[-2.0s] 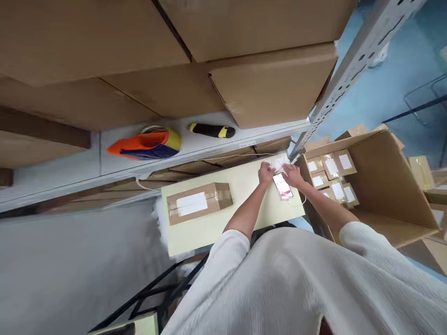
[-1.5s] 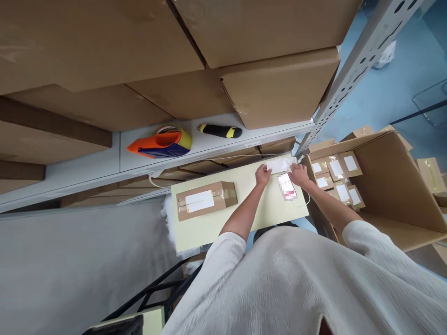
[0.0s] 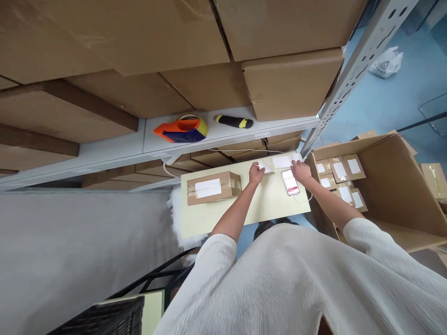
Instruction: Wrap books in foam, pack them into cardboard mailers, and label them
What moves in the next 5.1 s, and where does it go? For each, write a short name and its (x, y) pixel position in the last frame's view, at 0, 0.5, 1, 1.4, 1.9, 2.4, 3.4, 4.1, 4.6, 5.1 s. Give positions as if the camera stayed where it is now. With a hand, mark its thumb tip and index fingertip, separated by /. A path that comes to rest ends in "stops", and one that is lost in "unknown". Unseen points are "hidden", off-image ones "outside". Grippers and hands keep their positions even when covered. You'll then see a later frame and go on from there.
small taped cardboard mailer: (214, 187) (214, 187) (214, 187) (214, 187) (214, 187) (214, 187) (214, 187) (228, 188) (288, 199) (359, 215)
white adhesive label: (266, 167) (254, 174) (212, 181) (203, 185) (208, 191) (210, 190) (211, 189) (225, 189) (288, 200) (361, 217)
left hand: (266, 168)/(261, 164) (247, 174)/(236, 167) (201, 182)/(195, 176) (191, 189)/(188, 186) (198, 195)/(194, 191) (197, 195)/(198, 189) (203, 199)/(195, 184) (216, 196)/(210, 181) (276, 204)/(273, 185) (349, 218)/(354, 196)
right hand: (291, 167)/(291, 164) (267, 175)/(264, 174) (221, 184)/(227, 180) (215, 184)/(216, 179) (221, 187)/(220, 179) (224, 187)/(222, 183) (222, 197)/(231, 179) (239, 203)/(247, 181) (298, 219)/(317, 203) (357, 237)/(390, 232)

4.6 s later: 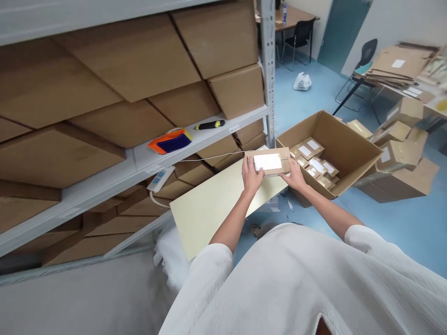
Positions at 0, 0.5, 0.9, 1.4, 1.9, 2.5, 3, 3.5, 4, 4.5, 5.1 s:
small taped cardboard mailer: (268, 163) (318, 152) (329, 149) (322, 165) (329, 156) (325, 155) stops
white adhesive label: (267, 162) (319, 152) (329, 148) (323, 162) (330, 155) (325, 154) stops
left hand: (261, 169)/(252, 155) (311, 155)/(307, 140) (321, 152)/(317, 137) (315, 164)/(316, 155) unknown
right hand: (281, 174)/(287, 154) (325, 168)/(339, 153) (335, 162)/(350, 149) (324, 176)/(337, 168) (329, 167)/(343, 161) (324, 166)/(333, 162) (323, 166)/(332, 163) (332, 165)/(337, 163) (337, 162)/(337, 161) (322, 162)/(319, 159) (275, 176)/(271, 175)

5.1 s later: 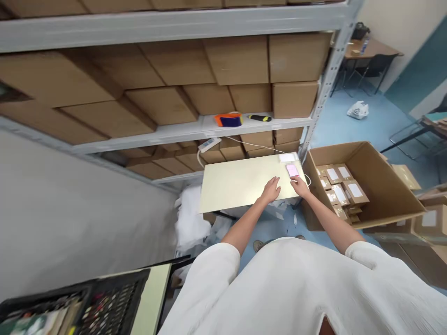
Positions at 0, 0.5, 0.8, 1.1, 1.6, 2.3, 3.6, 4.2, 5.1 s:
small green, orange and white book: hidden outside outside outside outside outside (119, 220) (215, 185) (224, 183)
left hand: (279, 187)/(280, 178) (208, 208)/(206, 198) (165, 235)/(157, 227) (131, 278)/(118, 273) outside outside (117, 239)/(124, 230) (210, 195)/(215, 191) (218, 196)/(223, 190)
right hand: (291, 182)/(288, 179) (221, 193)/(218, 192) (173, 217)/(169, 218) (137, 253)/(132, 256) (57, 334)/outside (65, 334)/outside (145, 219)/(141, 219) (226, 190)/(225, 191) (236, 190)/(235, 187)

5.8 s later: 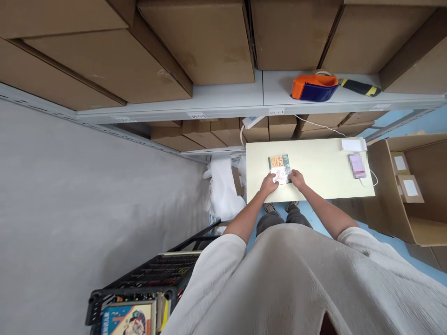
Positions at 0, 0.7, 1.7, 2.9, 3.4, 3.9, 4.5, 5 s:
small green, orange and white book: (280, 168) (291, 168) (273, 169) (289, 164) (271, 169) (271, 169) (261, 161) (258, 156)
left hand: (277, 183)/(277, 175) (290, 181)/(291, 173) (268, 179)/(266, 171) (287, 170)/(288, 166) (263, 176)/(262, 168) (266, 190)/(271, 182) (258, 187)/(260, 173) (259, 182)/(259, 169)
right hand: (288, 176)/(289, 171) (298, 171)/(298, 172) (280, 178)/(280, 172) (294, 168)/(293, 169) (278, 184)/(276, 179) (281, 192)/(277, 182) (272, 187)/(266, 174) (265, 182)/(263, 170)

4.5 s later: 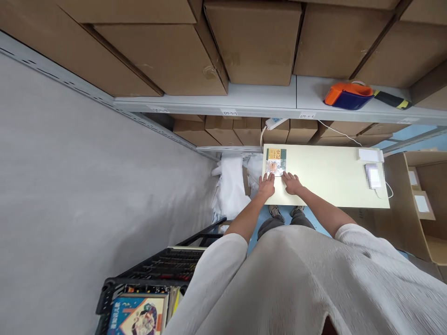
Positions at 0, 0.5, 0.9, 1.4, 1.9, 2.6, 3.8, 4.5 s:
orange and blue tape dispenser: (348, 96) (348, 96) (348, 96) (348, 96) (348, 96) (350, 96) (358, 178) (366, 179)
left hand: (272, 188)/(275, 174) (274, 183)/(274, 170) (272, 181)/(273, 170) (285, 178)/(287, 167) (306, 181)/(307, 171) (303, 187)/(304, 179) (310, 191)/(313, 185) (293, 193)/(294, 185)
right hand: (286, 189)/(280, 176) (279, 184)/(277, 172) (286, 188)/(283, 175) (329, 171)/(326, 163) (386, 116)/(385, 106) (352, 104)/(347, 94) (352, 186)/(351, 184) (321, 171)/(318, 168)

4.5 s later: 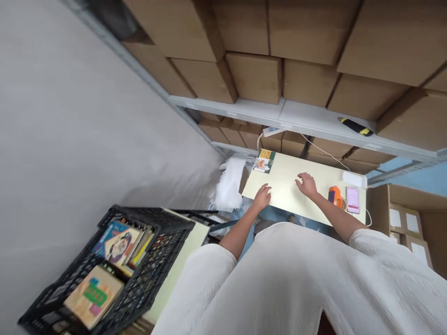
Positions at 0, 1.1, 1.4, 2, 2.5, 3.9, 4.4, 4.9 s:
white foam sheet: hidden (231, 180) (231, 180) (231, 180) (233, 179) (235, 175) (261, 188) (284, 193)
left hand: (268, 194)/(272, 188) (222, 198)/(222, 192) (225, 194)/(225, 189) (228, 199)/(227, 197) (225, 199)/(224, 198) (223, 182)/(226, 175) (240, 182)/(245, 177) (267, 197)/(272, 193)
right hand: (297, 180)/(296, 178) (230, 179)/(230, 179) (232, 175)/(232, 175) (236, 183)/(237, 183) (234, 193)/(235, 194) (233, 171)/(235, 169) (270, 184)/(270, 182) (301, 188)/(299, 186)

